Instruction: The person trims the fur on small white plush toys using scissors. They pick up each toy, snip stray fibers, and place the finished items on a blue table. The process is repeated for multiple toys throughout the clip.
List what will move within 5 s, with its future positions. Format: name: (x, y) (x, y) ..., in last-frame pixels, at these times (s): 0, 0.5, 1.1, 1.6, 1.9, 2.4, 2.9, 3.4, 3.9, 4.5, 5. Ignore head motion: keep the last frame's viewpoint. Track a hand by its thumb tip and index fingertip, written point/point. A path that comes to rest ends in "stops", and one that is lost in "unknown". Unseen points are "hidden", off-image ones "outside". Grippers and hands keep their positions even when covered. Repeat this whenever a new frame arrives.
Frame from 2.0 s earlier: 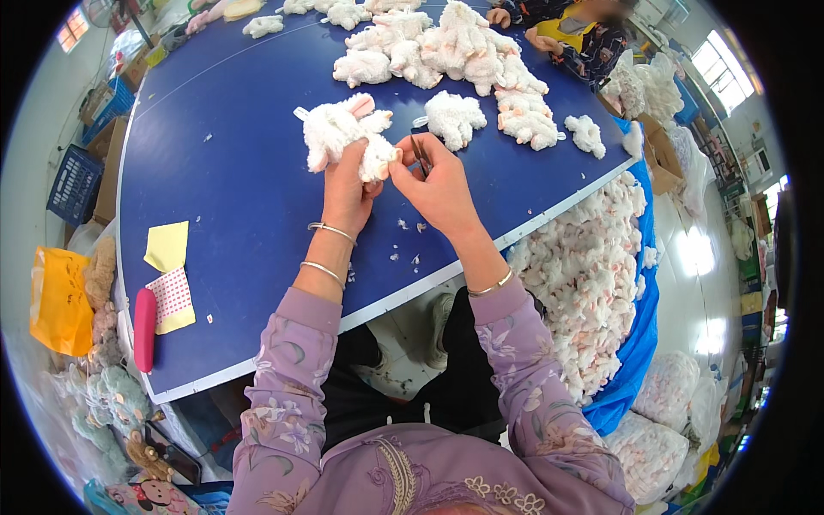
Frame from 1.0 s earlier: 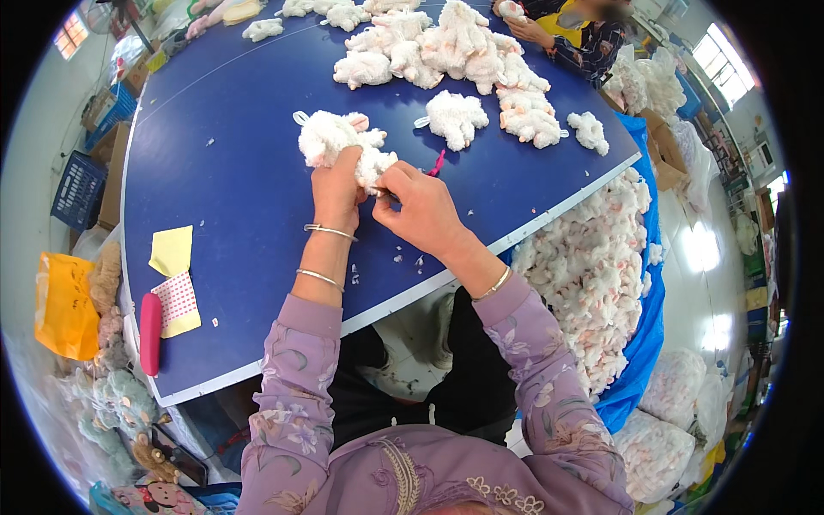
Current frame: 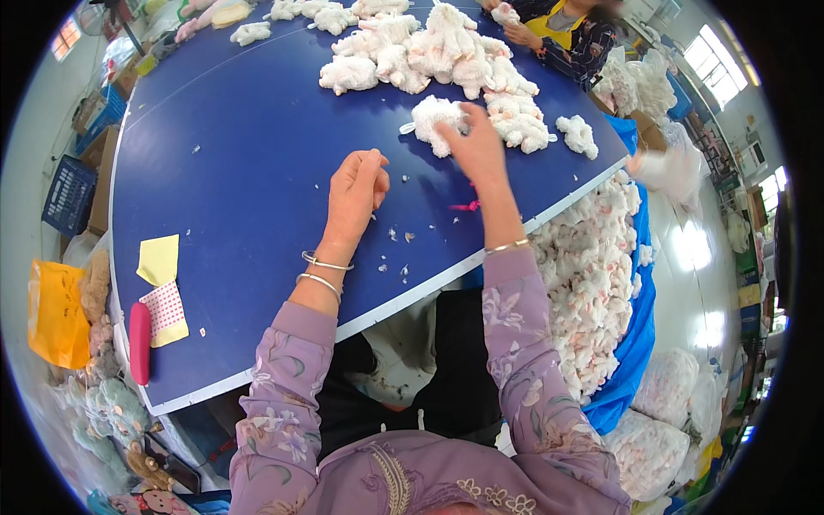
small metal thread snips with pink cord: (414, 173) (408, 180) (442, 169) (459, 152) (447, 157) (427, 166) (529, 156) (612, 156) (515, 131) (418, 178) (421, 163)
white plush toy with pink ears: (439, 122) (377, 146) (388, 159) (405, 167) (394, 162) (400, 164) (413, 172) (718, 99) hidden hidden hidden
white plush toy with pink ears: (521, 130) (521, 130) (521, 130) (521, 130) (521, 130) (521, 130) (521, 130) (521, 130) (478, 139) (341, 144) (346, 144)
left hand: (378, 153)/(389, 166) (389, 156)/(377, 141) (402, 175)/(391, 159) (409, 183)/(402, 170) (399, 176)/(391, 166) (403, 179)/(399, 163) (395, 166)/(397, 155) (357, 147)/(375, 146) (381, 157)/(392, 153) (349, 145)/(368, 147) (369, 149)/(380, 152)
right hand: (448, 126)/(465, 114) (390, 184)/(404, 183) (403, 173)/(415, 163) (437, 145)/(432, 160) (444, 150)/(441, 173) (423, 173)/(427, 183) (469, 141)/(459, 156) (619, 124)/(603, 108) (500, 144)/(503, 132) (388, 180)/(401, 173) (388, 172)/(400, 161)

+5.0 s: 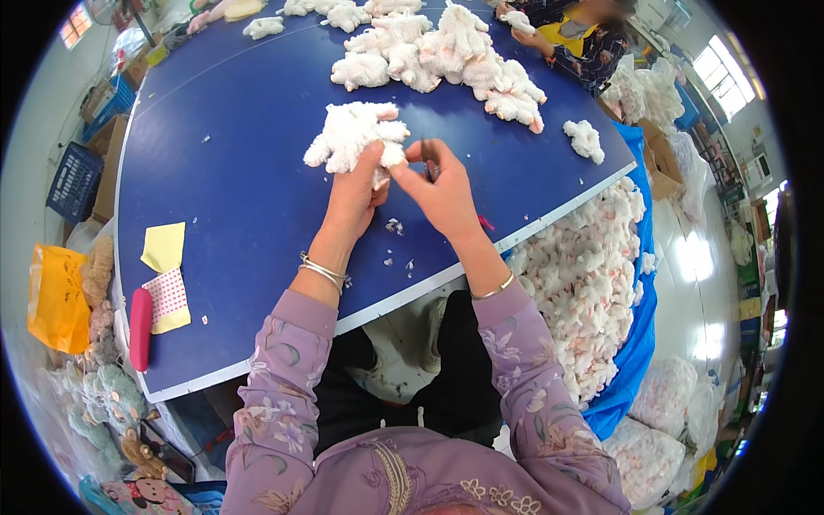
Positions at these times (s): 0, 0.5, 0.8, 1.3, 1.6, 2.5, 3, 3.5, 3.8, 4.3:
small metal thread snips with pink cord: (430, 160) (586, 146) (501, 140) (492, 132) (485, 126) (424, 155) (478, 137) (491, 144) (493, 147) (490, 153)
white plush toy with pink ears: (357, 138) (583, 83) (689, 171) hidden hidden hidden hidden hidden hidden hidden
white plush toy with pink ears: (515, 108) (515, 108) (515, 108) (509, 107) (437, 129) (362, 134) (405, 122) (619, 195) hidden hidden
left hand: (379, 144)/(390, 148) (358, 138)/(381, 159) (387, 157)/(392, 172) (394, 163)/(398, 174) (385, 146)/(394, 148) (373, 143)/(387, 154) (360, 138)/(376, 151) (347, 115)/(348, 117) (264, 63)/(251, 67) (305, 19)/(291, 19)
right hand: (397, 168)/(409, 157) (586, 118)/(562, 100) (492, 141)/(482, 150) (514, 122)/(523, 119) (469, 129)/(468, 130) (397, 160)/(412, 152) (461, 142)/(469, 142) (481, 144)/(478, 156) (479, 146)/(482, 153) (473, 154)/(478, 154)

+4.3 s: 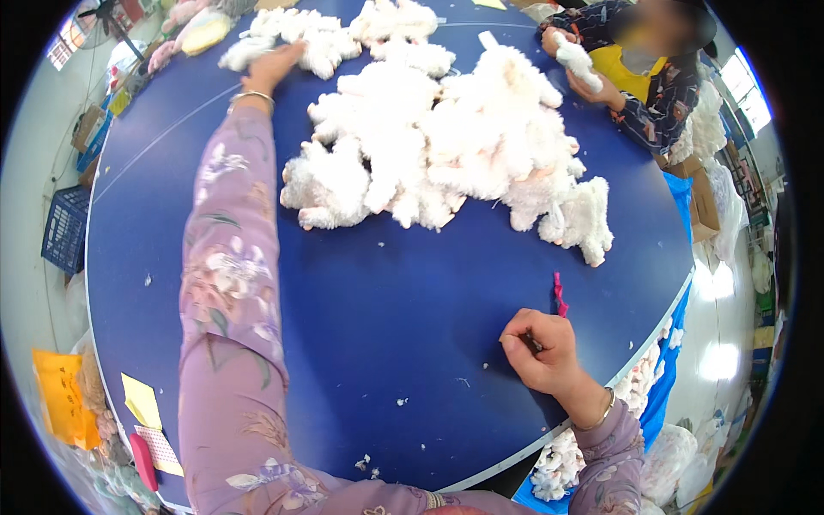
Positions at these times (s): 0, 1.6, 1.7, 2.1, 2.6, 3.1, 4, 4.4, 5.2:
small metal thread snips with pink cord: (530, 342) (494, 385) (477, 383) (441, 373) (442, 385) (463, 403) (428, 415) (472, 415) (447, 420)
white plush toy with pink ears: hidden (384, 394) (383, 395) (386, 414) (370, 416) (359, 381) (392, 373) (384, 394) (334, 367)
white plush toy with pink ears: hidden (474, 344) (473, 353) (527, 301) stops
left hand: (307, 48)/(294, 45) (306, 408)/(350, 405) (294, 396)/(342, 400) (276, 377)/(311, 414) (262, 365)/(311, 373) (372, 392)/(375, 353) (389, 413)/(393, 350) (379, 403)/(388, 361) (334, 375)/(346, 341)
right hand: (507, 339)/(514, 341) (496, 376)/(473, 377) (459, 384)/(442, 385) (445, 373)/(409, 363) (411, 391)/(398, 368) (414, 397)/(424, 382) (404, 412)/(405, 397) (438, 412)/(427, 400) (403, 423)/(412, 404)

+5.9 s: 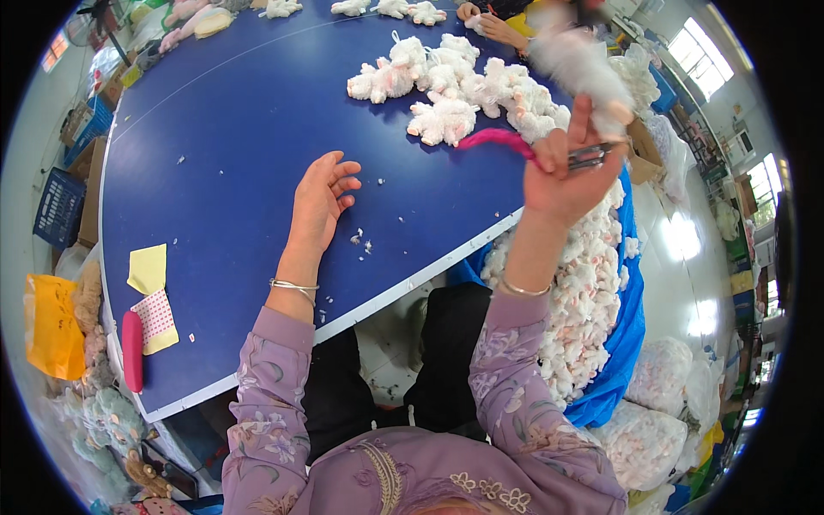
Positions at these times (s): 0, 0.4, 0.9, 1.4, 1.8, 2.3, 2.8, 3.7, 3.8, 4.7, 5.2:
small metal thread snips with pink cord: (586, 157) (509, 157) (421, 163) (388, 173) (384, 186) (373, 202) (360, 214) (363, 209) (365, 213) (586, 148) (524, 154)
white plush toy with pink ears: (442, 121) (437, 115) (372, 161) (324, 158) (327, 161) (318, 157) (324, 158) (332, 158) (329, 159) (657, 107) hidden
left hand: (329, 156)/(342, 157) (342, 163)/(355, 168) (358, 169)/(375, 172) (335, 159)/(350, 161) (336, 163)/(353, 174) (333, 163)/(337, 155) (333, 161)/(339, 157) (345, 166)/(343, 155) (342, 165)/(338, 152) (368, 174)/(380, 189) (378, 183)/(380, 196)
right hand: (620, 141)/(596, 111) (436, 136)/(445, 137) (400, 166)/(405, 163) (360, 177)/(368, 168) (367, 183)/(369, 172) (352, 201)/(355, 184) (350, 216)/(355, 197) (349, 211)/(365, 203) (350, 215)/(368, 208) (617, 141)/(584, 101) (443, 116)/(454, 102)

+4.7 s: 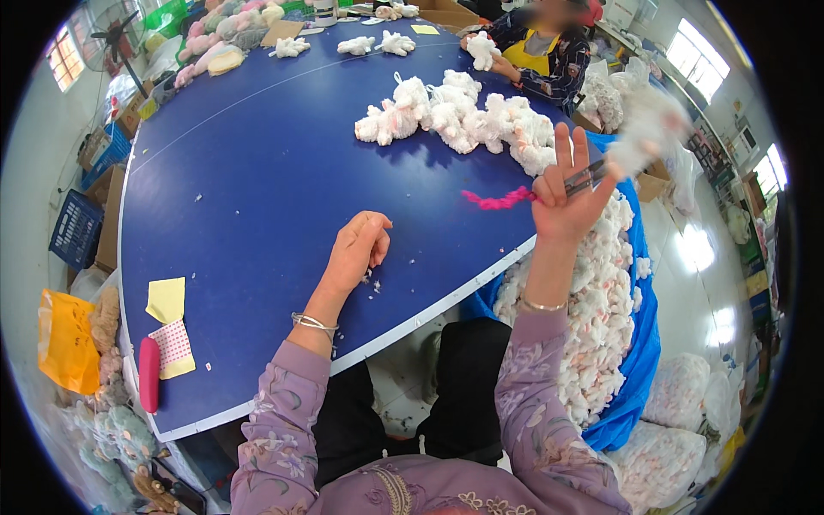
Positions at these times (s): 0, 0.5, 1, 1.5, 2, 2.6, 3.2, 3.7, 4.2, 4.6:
small metal thread snips with pink cord: (583, 178) (522, 190) (461, 203) (406, 217) (401, 220) (408, 223) (402, 226) (389, 223) (385, 238) (380, 242)
white plush toy with pink ears: (456, 126) (454, 125) (365, 190) (345, 204) (355, 208) (350, 210) (339, 207) (328, 204) (335, 204) (340, 206)
left hand: (376, 216)/(388, 230) (386, 224)/(388, 236) (375, 213)/(380, 205) (347, 206)/(361, 189) (358, 208)/(366, 191) (364, 214)/(366, 208) (352, 208)/(360, 211) (349, 203)/(357, 208) (361, 213)/(364, 216) (363, 212)/(363, 210)
right hand: (614, 167)/(579, 131) (449, 153)/(459, 139) (380, 223)/(387, 197) (381, 220)/(386, 206) (383, 226)/(385, 217) (382, 221)/(385, 213) (377, 228)/(386, 220) (365, 225)/(374, 223) (375, 240)/(367, 221) (366, 247)/(371, 236)

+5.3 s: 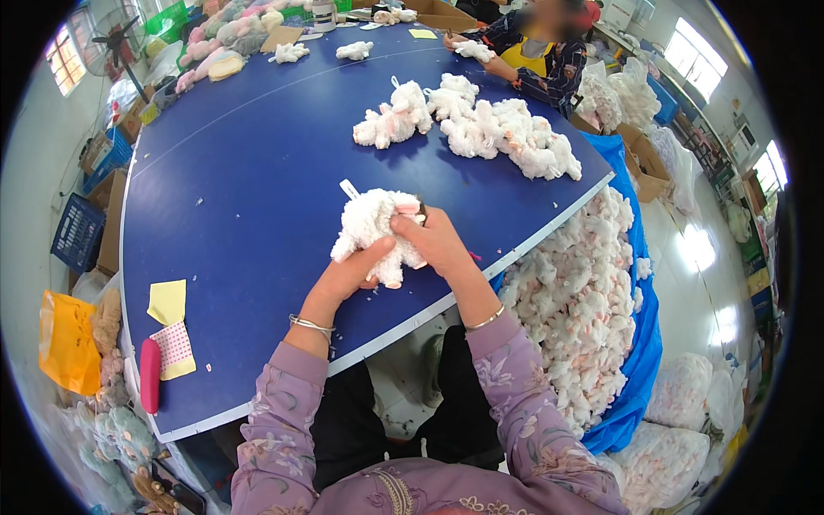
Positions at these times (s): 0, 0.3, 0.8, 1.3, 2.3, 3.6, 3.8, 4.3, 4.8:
small metal thread snips with pink cord: (421, 212) (583, 175) hidden hidden (425, 218) (382, 275) (399, 266) (409, 241) (442, 215)
white plush toy with pink ears: (377, 232) (594, 88) hidden hidden hidden hidden hidden hidden hidden
white plush toy with pink ears: (539, 158) (539, 158) (541, 154) (352, 204) (389, 268) (350, 227) (354, 228) (358, 221) (367, 211)
left hand: (388, 238)/(392, 236) (381, 234)/(396, 236) (393, 233)/(404, 238) (357, 212)/(373, 202) (396, 247)/(403, 237) (332, 209)/(339, 207) (333, 207)/(342, 205) (333, 203)/(344, 203) (334, 199)/(337, 190)
right hand: (394, 220)/(389, 213) (603, 160)/(583, 140) (547, 167)/(559, 162) (379, 239)/(378, 226) (405, 230)/(410, 227) (372, 278)/(378, 265) (372, 272)/(386, 260) (387, 240)/(388, 227) (412, 212)/(417, 212)

